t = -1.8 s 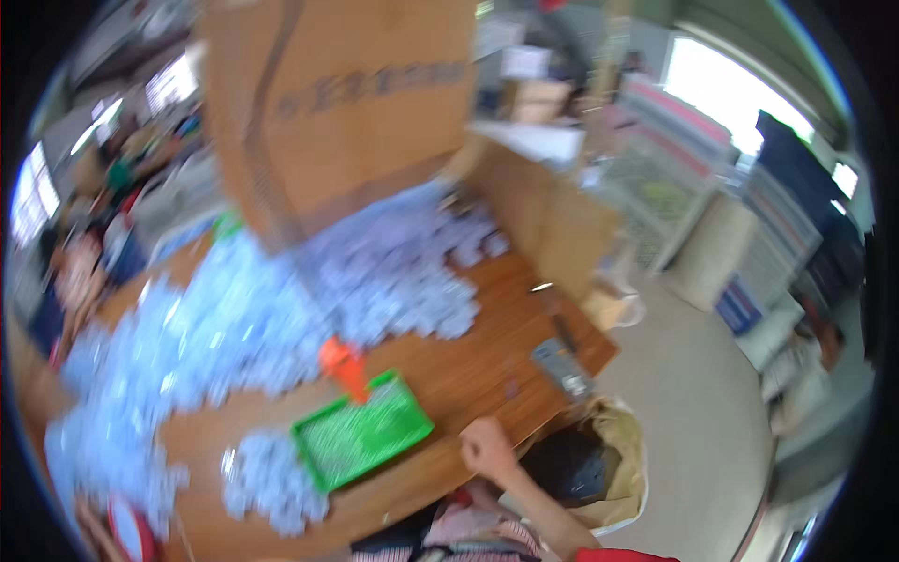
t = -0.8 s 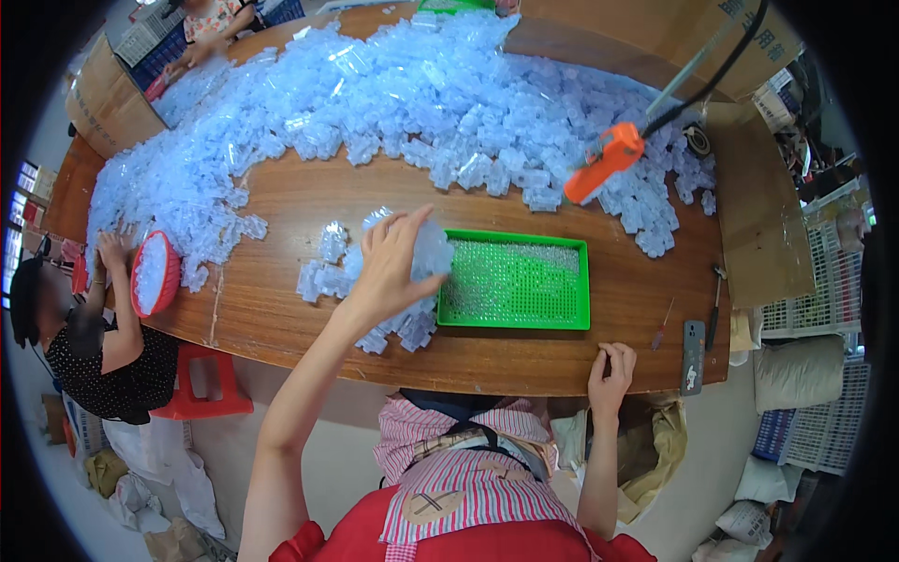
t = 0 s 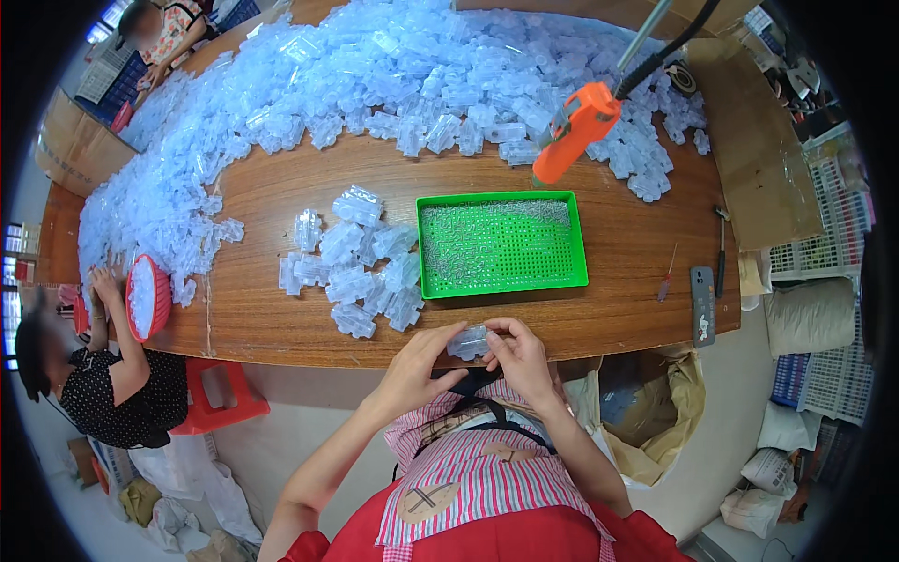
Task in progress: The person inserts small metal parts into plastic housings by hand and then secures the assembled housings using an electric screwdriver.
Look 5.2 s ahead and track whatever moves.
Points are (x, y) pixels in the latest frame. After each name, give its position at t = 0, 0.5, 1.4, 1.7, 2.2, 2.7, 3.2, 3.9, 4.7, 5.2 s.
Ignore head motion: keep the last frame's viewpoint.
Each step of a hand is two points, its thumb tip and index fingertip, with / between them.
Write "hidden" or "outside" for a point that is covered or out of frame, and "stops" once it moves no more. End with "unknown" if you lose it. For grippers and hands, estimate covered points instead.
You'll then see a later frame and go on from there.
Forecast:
clear plastic housing: (469, 343) (474, 329) (451, 312) stops
clear plastic housing: (403, 309) (403, 309) (423, 302) (483, 320) (497, 310) stops
clear plastic housing: (395, 240) (395, 240) (395, 240) (395, 240) (395, 240) (413, 273) (552, 307) (544, 304) stops
clear plastic housing: hidden hidden hidden hidden hidden hidden (367, 239) (367, 232) (546, 303) (575, 298)
left hand: (456, 370)/(462, 322) (459, 350)/(457, 304) (419, 327)/(380, 274) (459, 346)/(433, 290) (387, 262)/(378, 230) (415, 295)/(401, 264) (466, 336)/(459, 287) (387, 238)/(351, 201) (524, 353)/(505, 294) (481, 326)/(462, 275)
right hand: (488, 337)/(485, 327) (503, 329)/(502, 316) (497, 320)/(494, 304) (505, 324)/(500, 312) (515, 310)/(519, 310) (521, 323)/(526, 299) (557, 307)/(563, 292) (575, 310)/(578, 303) (559, 314)/(562, 294) (584, 299)/(592, 290)

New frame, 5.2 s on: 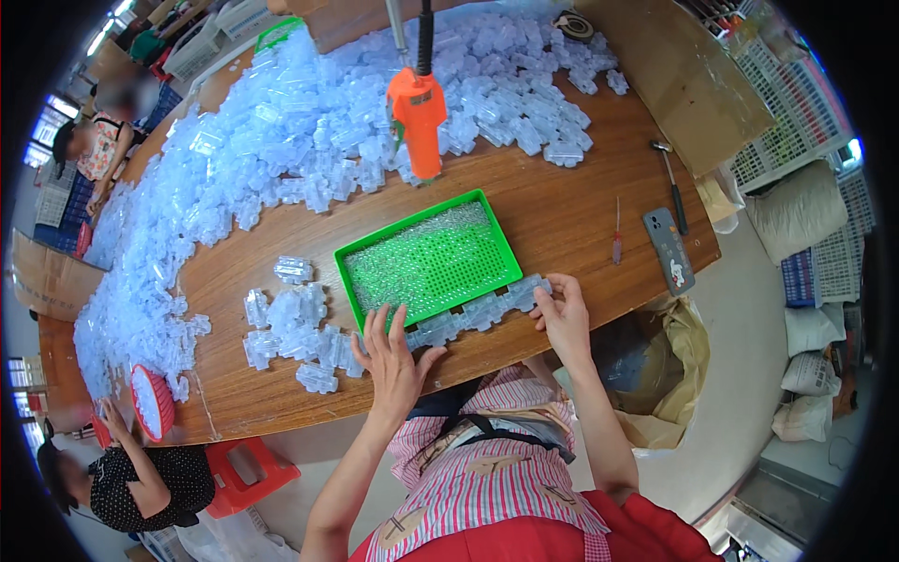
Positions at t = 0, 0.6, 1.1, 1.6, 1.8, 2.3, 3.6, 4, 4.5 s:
handful of small metal parts: hidden hidden hidden (398, 296) (400, 284) (401, 315) hidden (486, 366) (488, 345)
left hand: (440, 349)/(400, 309) (315, 334)/(320, 321) (329, 349)/(332, 337) (330, 338)/(338, 325) (350, 305)/(371, 287) (375, 271)/(403, 238) (417, 301)/(424, 307) (474, 335)/(492, 333) (477, 323)/(499, 315)
right hand: (537, 290)/(546, 278) (396, 306)/(385, 273) (396, 315)/(374, 299) (402, 297)/(398, 293) (395, 285)/(395, 280) (409, 310)/(399, 300) (458, 326)/(456, 319) (566, 294)/(567, 289) (555, 289)/(555, 281)

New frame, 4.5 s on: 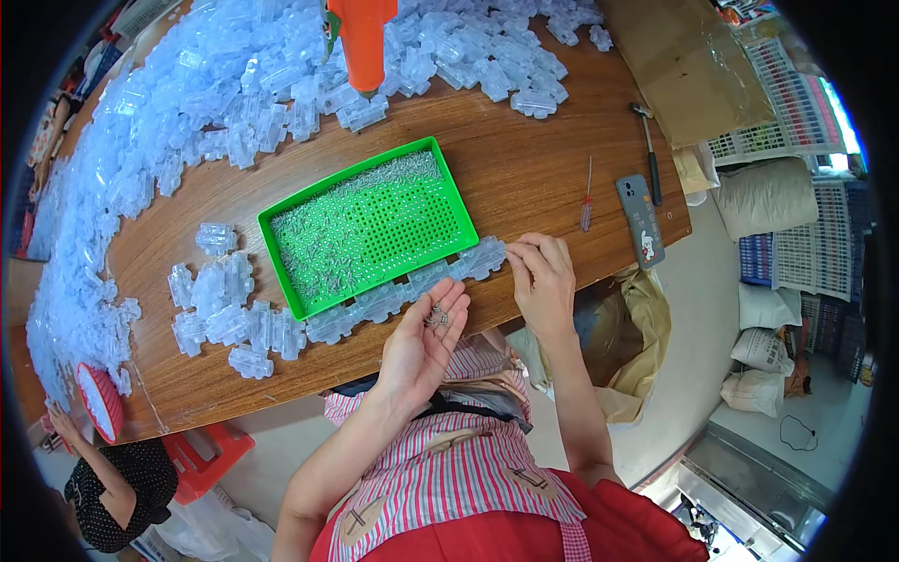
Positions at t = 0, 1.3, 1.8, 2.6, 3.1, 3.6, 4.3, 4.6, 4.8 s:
handful of small metal parts: (437, 319) (440, 321) (437, 325) (433, 330) (439, 325) (416, 314) hidden hidden hidden
left hand: (424, 295)/(448, 283) (412, 291)/(456, 277) (419, 295)/(455, 286) (414, 302)/(450, 292) (405, 291)/(457, 279) (385, 282)/(430, 264) (439, 312)/(459, 306) (446, 325)/(464, 330) (444, 327)/(459, 332)
right hand: (513, 256)/(514, 248) (456, 310)/(461, 296) (505, 285)/(510, 282) (496, 276)/(500, 269) (467, 325)/(466, 312) (436, 320)/(444, 310) (473, 324)/(477, 323) (472, 333)/(469, 321) (469, 344)/(460, 322)

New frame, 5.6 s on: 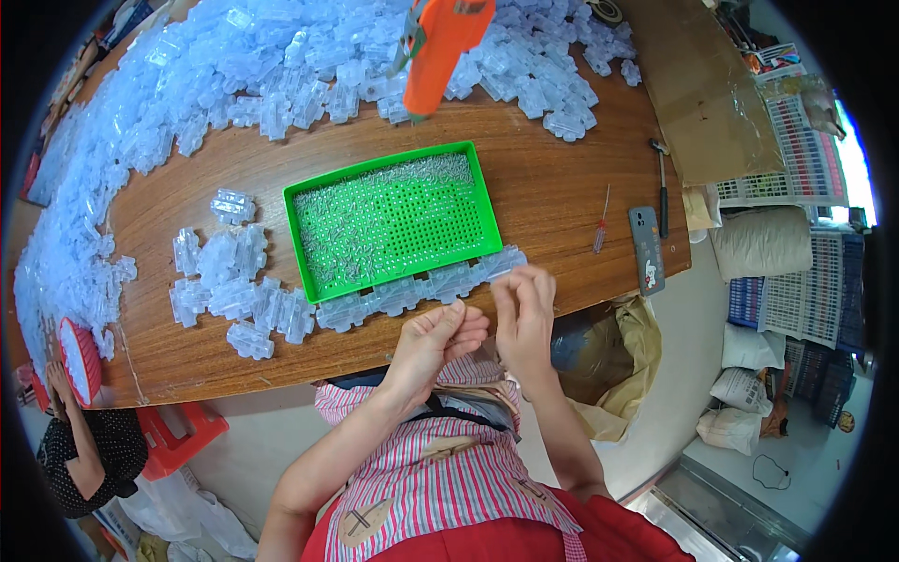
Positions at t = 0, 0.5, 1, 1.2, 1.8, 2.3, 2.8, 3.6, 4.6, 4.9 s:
handful of small metal parts: hidden (439, 338) (441, 329) (448, 329) (436, 339) (434, 337) (443, 336) (449, 341) (417, 344) (418, 342)
left hand: (456, 303)/(477, 313) (435, 303)/(460, 306) (422, 290)/(468, 297) (414, 286)/(473, 297) (427, 304)/(459, 308) (424, 304)/(457, 307) (415, 293)/(470, 299) (431, 301)/(479, 308) (406, 309)/(442, 309) (402, 305)/(443, 307)
right hand: (497, 289)/(500, 284) (495, 276)/(496, 269) (512, 281)/(510, 271) (474, 323)/(474, 310) (496, 291)/(502, 285) (485, 285)/(487, 276) (467, 333)/(466, 323) (463, 336)/(467, 329) (467, 299)/(474, 292) (469, 296)/(480, 290)

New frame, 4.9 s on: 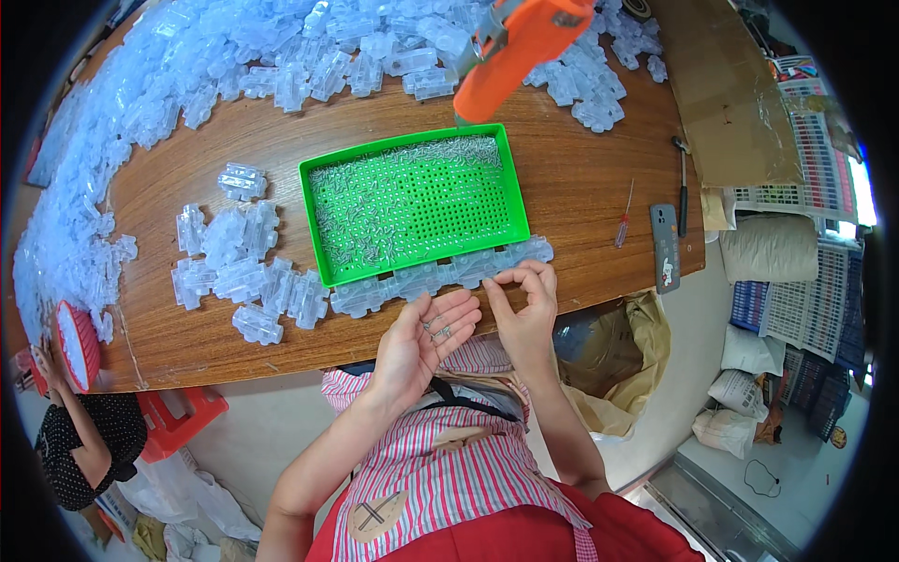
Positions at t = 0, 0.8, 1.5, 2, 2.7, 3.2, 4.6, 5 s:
handful of small metal parts: (437, 330) (446, 334) (439, 329) (433, 325) (421, 331) (403, 336) (384, 304) hidden
right hand: (490, 284)/(501, 279) (471, 312)/(479, 307) (464, 279)/(468, 271) (469, 320)/(471, 306) (463, 304)/(471, 294) (454, 284)/(457, 275) (405, 317)/(422, 303) (433, 299)/(442, 290)

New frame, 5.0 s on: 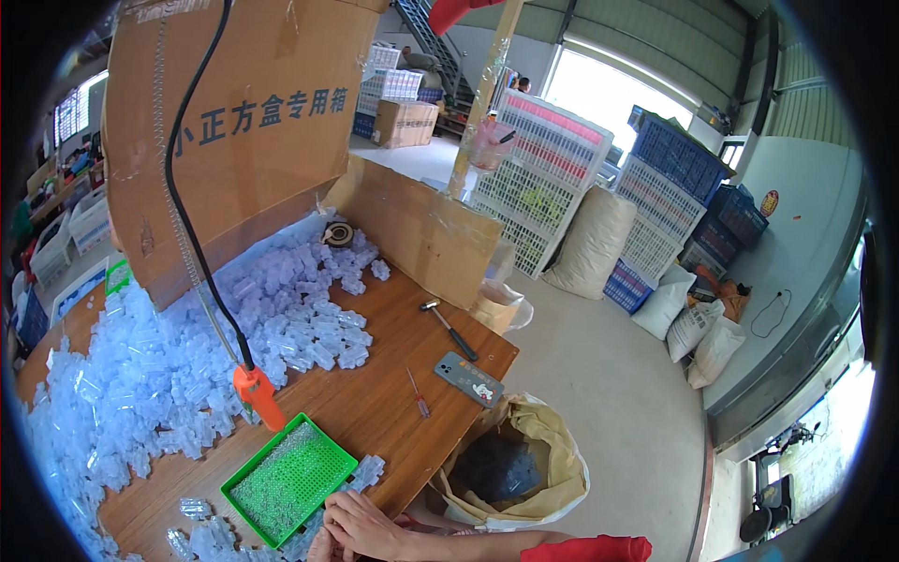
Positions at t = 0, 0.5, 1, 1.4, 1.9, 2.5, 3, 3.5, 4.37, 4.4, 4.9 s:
left hand: (322, 529)/(328, 518) (324, 540)/(333, 534) (324, 540)/(335, 536) (324, 542)/(333, 536) (325, 544)/(334, 538) (325, 544)/(335, 536) (327, 544)/(337, 537) (325, 543)/(334, 542) (325, 542)/(338, 544) (324, 543)/(338, 544) (329, 550)/(344, 551)
right hand: (329, 526)/(330, 519) (335, 538)/(332, 531) (334, 538)/(337, 533) (336, 538)/(340, 533) (335, 540)/(337, 532) (334, 538)/(335, 533) (337, 538)/(339, 533) (334, 540)/(336, 534) (341, 535)/(342, 529) (341, 533)/(342, 528) (350, 530)/(351, 525)

